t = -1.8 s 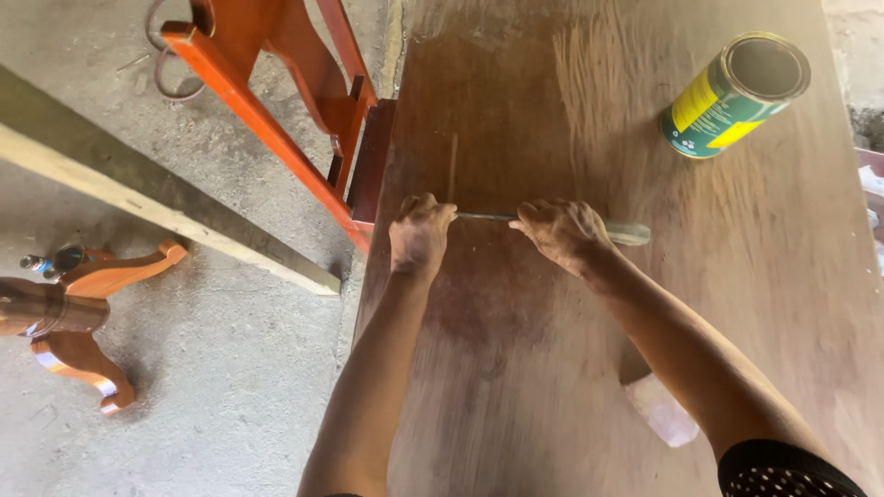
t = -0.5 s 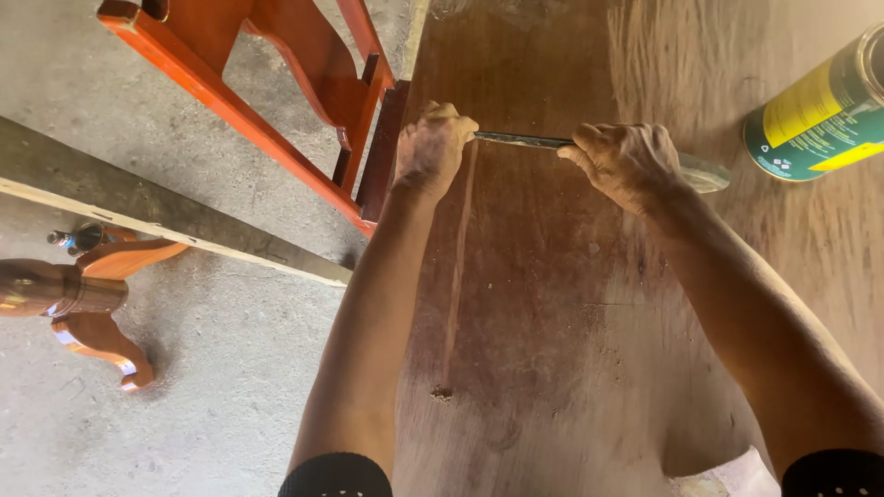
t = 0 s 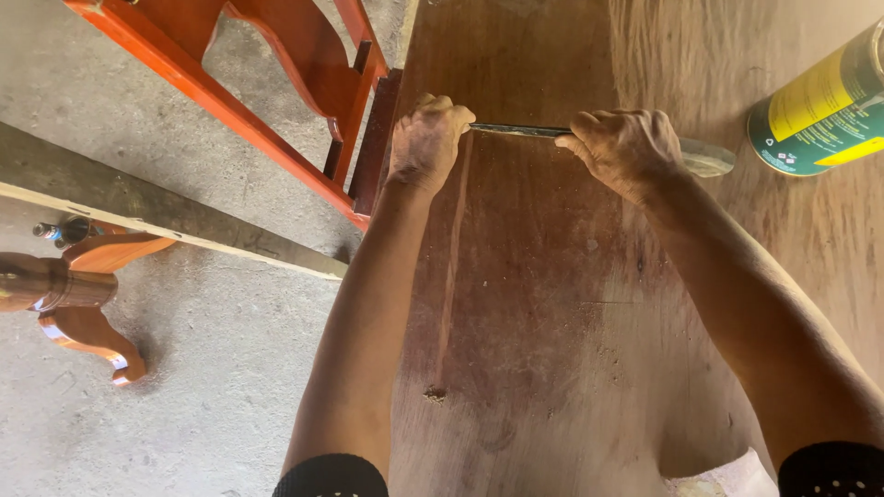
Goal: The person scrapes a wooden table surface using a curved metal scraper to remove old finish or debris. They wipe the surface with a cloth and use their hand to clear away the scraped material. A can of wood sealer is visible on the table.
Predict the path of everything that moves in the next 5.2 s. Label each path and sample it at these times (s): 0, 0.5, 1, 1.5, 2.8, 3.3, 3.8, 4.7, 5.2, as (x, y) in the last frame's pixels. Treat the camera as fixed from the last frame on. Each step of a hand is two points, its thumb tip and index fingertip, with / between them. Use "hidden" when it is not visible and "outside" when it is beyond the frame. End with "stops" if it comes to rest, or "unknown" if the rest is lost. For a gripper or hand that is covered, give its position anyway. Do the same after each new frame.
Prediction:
curved metal scraper blade: (580, 137) (591, 155) (591, 195) (558, 317) (587, 149) (588, 156) (588, 184) (536, 394) (586, 248)
left hand: (467, 119)/(469, 123) (470, 136)/(474, 145) (463, 179)/(472, 179) (436, 285)/(445, 284) (465, 130)/(473, 132) (466, 133)/(472, 139) (464, 164)/(472, 166) (405, 366)/(425, 358) (462, 214)/(470, 209)
right hand: (558, 145)/(591, 143) (570, 166)/(604, 166) (568, 203)/(604, 204) (537, 321)/(569, 321) (565, 156)/(601, 158) (566, 165)/(603, 167) (566, 192)/(601, 192) (516, 396)/(551, 399) (564, 251)/(595, 253)

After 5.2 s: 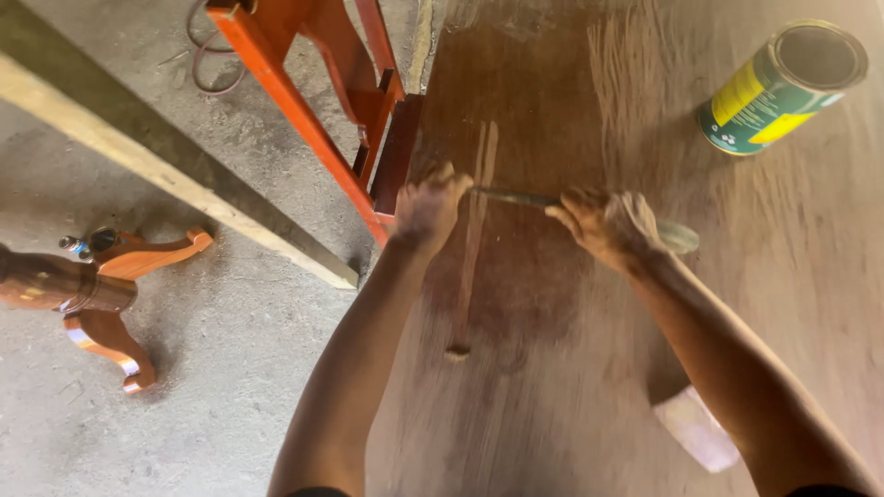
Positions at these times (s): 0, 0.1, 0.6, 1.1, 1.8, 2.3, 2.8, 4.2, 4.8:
curved metal scraper blade: (566, 207) (567, 176) (563, 133) (561, 138) (564, 192) (547, 271) (516, 370) (565, 188) (534, 331)
left hand: (460, 187)/(467, 183) (464, 156)/(469, 157) (465, 123)/(469, 123) (462, 127)/(465, 130) (463, 182)/(469, 181) (442, 248)/(449, 247) (400, 359)/(411, 354) (462, 178)/(469, 178) (423, 305)/(434, 304)
right hand: (548, 211)/(574, 211) (548, 180)/(575, 180) (547, 139)/(575, 140) (544, 146)/(576, 147) (544, 197)/(574, 196) (526, 274)/(554, 271) (504, 368)/(522, 363) (545, 192)/(575, 197) (513, 332)/(543, 332)

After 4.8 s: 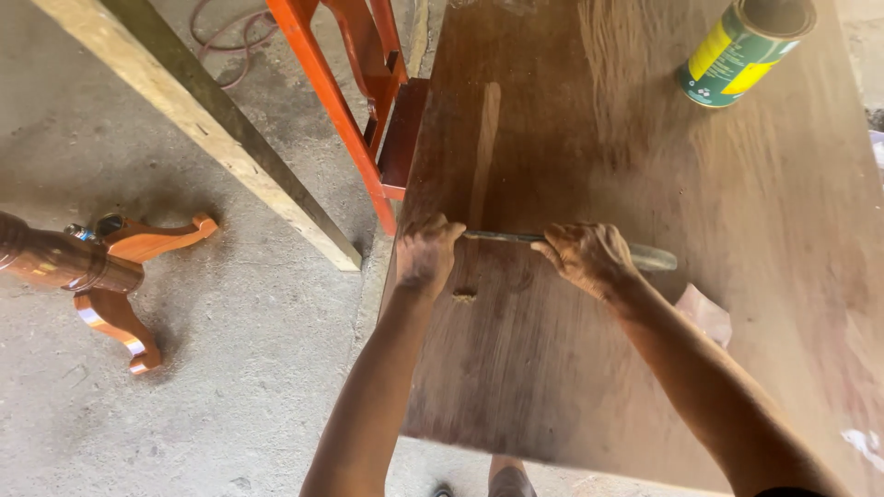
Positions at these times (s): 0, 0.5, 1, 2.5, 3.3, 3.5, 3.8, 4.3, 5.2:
curved metal scraper blade: (552, 242) (545, 275) (569, 110) (566, 172) (559, 254) (570, 149) (563, 112) (562, 115) (561, 180)
left hand: (453, 231)/(461, 230) (439, 265)/(449, 264) (475, 103)/(482, 102) (472, 164)/(475, 165) (454, 243)/(464, 241) (470, 135)/(476, 138) (473, 105)/(475, 106) (472, 110)/(471, 114) (464, 170)/(465, 171)
right hand: (535, 244)/(560, 244) (528, 280)/(553, 277) (551, 114)/(575, 116) (547, 174)/(573, 176) (541, 252)/(565, 254) (553, 150)/(574, 152) (545, 115)/(571, 117) (544, 119)/(571, 122) (540, 180)/(567, 187)

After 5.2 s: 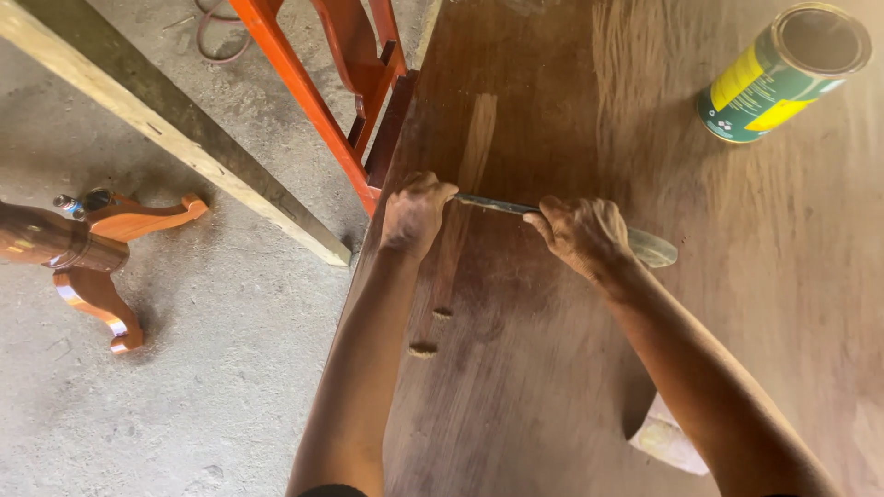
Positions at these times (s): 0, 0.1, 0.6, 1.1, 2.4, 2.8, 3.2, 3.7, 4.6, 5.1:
curved metal scraper blade: (550, 218) (540, 240) (539, 295) (601, 136) (612, 167) (599, 199) (594, 248) (577, 258) (553, 185) (546, 218)
left hand: (449, 191)/(450, 192) (438, 214)/(440, 215) (415, 265)/(431, 265) (497, 114)/(498, 117) (456, 169)/(495, 150) (442, 205)/(480, 183) (433, 248)/(471, 228) (462, 250)/(461, 239) (463, 152)/(461, 154) (456, 180)/(455, 182)
right hand: (527, 216)/(556, 227) (515, 240)/(547, 249) (518, 298)/(541, 292) (575, 139)/(606, 144) (585, 172)/(617, 171) (573, 204)/(603, 203) (564, 252)/(597, 254) (551, 261)/(577, 260) (530, 186)/(561, 197) (521, 218)/(553, 233)

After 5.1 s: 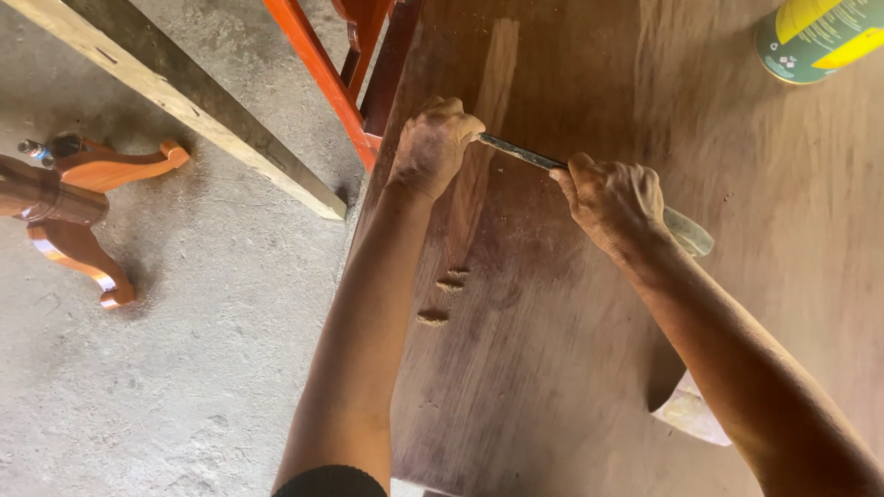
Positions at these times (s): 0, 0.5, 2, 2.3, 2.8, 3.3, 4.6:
curved metal scraper blade: (580, 175) (578, 270) (610, 272) (596, 297) (655, 74) (658, 103) (590, 271)
left hand: (480, 129)/(478, 131) (463, 233)/(468, 235) (495, 244)/(495, 241) (472, 277)/(473, 274) (542, 47)/(541, 47) (538, 76)/(534, 78) (469, 230)/(475, 226)
right hand: (552, 175)/(586, 193) (550, 271)/(575, 269) (581, 273)/(611, 273) (565, 301)/(593, 300) (627, 70)/(654, 79) (628, 109)/(665, 111) (562, 268)/(590, 270)

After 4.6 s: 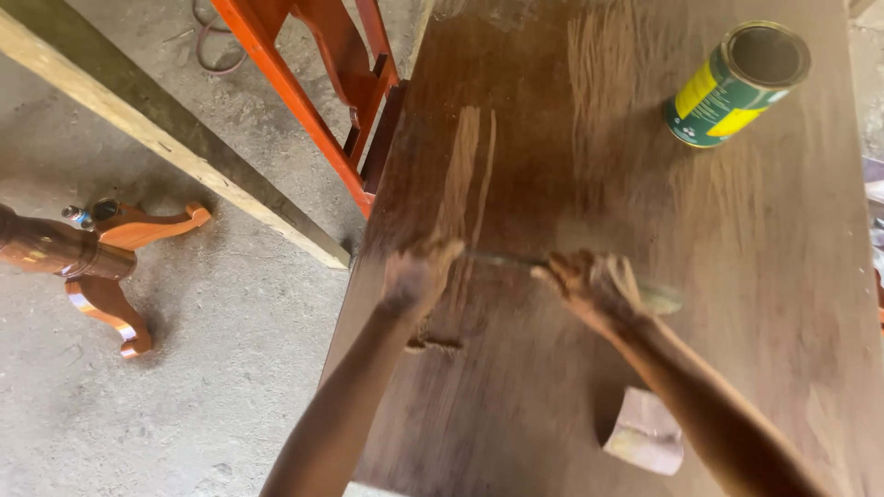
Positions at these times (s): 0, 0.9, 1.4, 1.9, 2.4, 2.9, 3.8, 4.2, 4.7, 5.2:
curved metal scraper blade: (558, 271) (564, 142) (564, 206) (534, 343) (570, 189) (577, 119) (577, 150) (570, 190) (543, 291) (572, 198)
left hand: (455, 249)/(459, 245) (474, 130)/(472, 129) (469, 188)/(469, 188) (426, 320)/(429, 317) (467, 167)/(471, 169) (486, 110)/(484, 110) (485, 140)/(483, 137) (476, 175)/(475, 173) (438, 278)/(444, 274) (465, 180)/(469, 175)
right hand: (535, 272)/(559, 271) (540, 147)/(568, 146) (538, 208)/(568, 212) (510, 342)/(541, 341) (547, 191)/(568, 186) (553, 123)/(579, 123) (553, 155)/(582, 156) (546, 193)/(574, 197) (520, 296)/(546, 288) (547, 200)/(571, 190)

